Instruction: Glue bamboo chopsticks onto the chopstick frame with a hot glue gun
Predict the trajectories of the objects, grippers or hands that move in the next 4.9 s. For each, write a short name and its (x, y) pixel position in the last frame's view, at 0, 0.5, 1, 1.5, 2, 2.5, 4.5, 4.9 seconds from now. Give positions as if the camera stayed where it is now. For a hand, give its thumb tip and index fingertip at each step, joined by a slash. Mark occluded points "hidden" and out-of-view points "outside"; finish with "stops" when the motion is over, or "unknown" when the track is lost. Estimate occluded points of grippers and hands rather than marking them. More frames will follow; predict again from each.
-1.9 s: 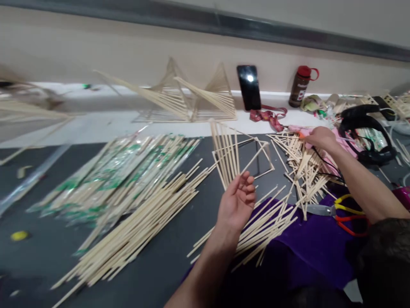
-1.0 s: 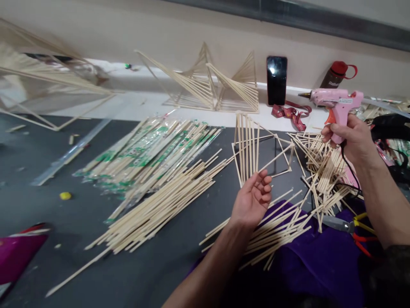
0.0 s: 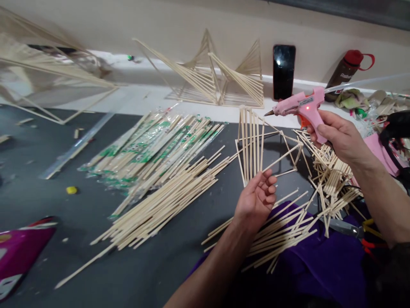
pink hot glue gun: (306, 105) (311, 105) (307, 109) (299, 109) (297, 109) (296, 109) hidden hidden
right hand: (314, 127)/(305, 119) (313, 121)/(314, 121) (308, 125)/(305, 119) (301, 121)/(298, 119) stops

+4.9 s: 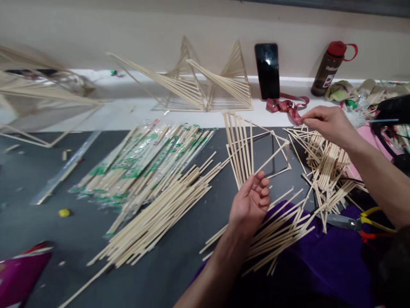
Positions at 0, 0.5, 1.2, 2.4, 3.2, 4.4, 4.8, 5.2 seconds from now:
right hand: (304, 121)/(301, 124) (252, 123)/(248, 124) (247, 123)/(247, 126) (245, 122)/(242, 126) (245, 122)/(243, 126) (240, 119)/(247, 125) (241, 118)/(246, 125) (247, 113)/(244, 120)

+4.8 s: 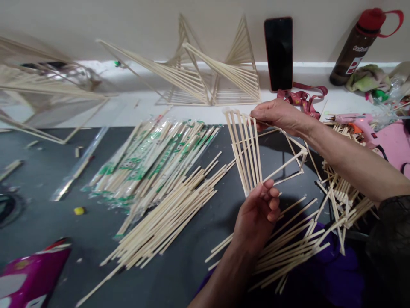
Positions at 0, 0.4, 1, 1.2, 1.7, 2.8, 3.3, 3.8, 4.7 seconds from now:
left hand: (263, 185)/(270, 185) (263, 185)/(270, 185) (263, 185)/(271, 185) (263, 185)/(271, 185) (267, 182)/(273, 185) (267, 182)/(273, 184) (266, 182)/(273, 184) (266, 181)/(276, 183) (264, 179)/(279, 184)
right hand: (248, 115)/(254, 123) (255, 110)/(251, 118) (252, 118)/(256, 128) (252, 118)/(253, 128) (253, 117)/(261, 130) (252, 118)/(257, 129) (254, 109)/(252, 121) (319, 94)/(304, 104) (333, 187)/(329, 195)

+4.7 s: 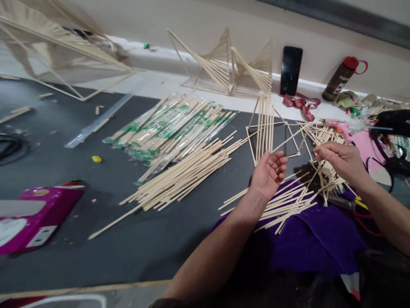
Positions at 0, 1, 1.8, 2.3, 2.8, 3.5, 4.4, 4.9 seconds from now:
pink hot glue gun: (340, 127) (354, 104) (326, 151) (309, 163) (299, 163) (299, 165) (326, 149) (324, 149)
left hand: (268, 153)/(281, 155) (267, 156)/(279, 156) (265, 155)/(277, 156) (265, 156)/(275, 158) (266, 157)/(277, 159) (266, 157)/(277, 160) (274, 158)/(285, 160) (303, 174)/(305, 183)
right hand: (319, 150)/(316, 158) (356, 120)/(356, 119) (320, 170)/(315, 171) (303, 177)/(300, 165) (296, 174)/(294, 157) (297, 175)/(294, 158) (325, 161)/(310, 171) (326, 156)/(309, 163)

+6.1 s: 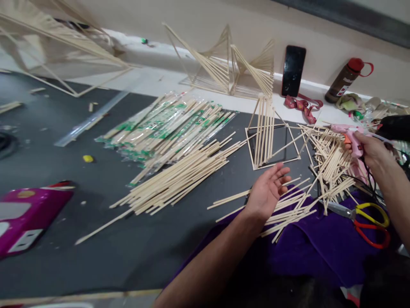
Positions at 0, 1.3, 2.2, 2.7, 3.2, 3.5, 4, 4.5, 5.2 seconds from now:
pink hot glue gun: (351, 135) (339, 137) stops
left hand: (278, 168)/(283, 165) (261, 136)/(256, 132) (278, 147)/(275, 145) (275, 147)/(273, 148) (276, 144)/(276, 147) stops
right hand: (353, 131)/(350, 138) (287, 160)/(285, 152) (282, 149)/(278, 147) (279, 152)/(275, 151) (277, 155)/(276, 155) (279, 153)/(276, 152) (279, 149)/(277, 152) (277, 153)/(276, 153) (274, 156)/(273, 161)

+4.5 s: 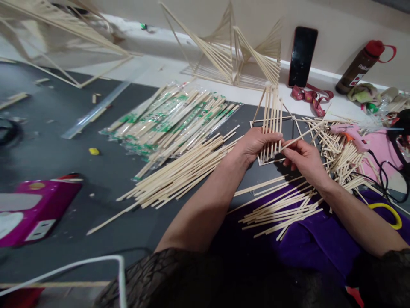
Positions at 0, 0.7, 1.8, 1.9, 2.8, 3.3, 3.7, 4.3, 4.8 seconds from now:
right hand: (283, 149)/(281, 148) (280, 151)/(278, 157) (282, 153)/(280, 156) (280, 154)/(278, 155) (322, 101)/(324, 113) (293, 81)/(292, 76) (275, 100)/(271, 101) (274, 99)/(272, 105) (273, 100)/(271, 105)

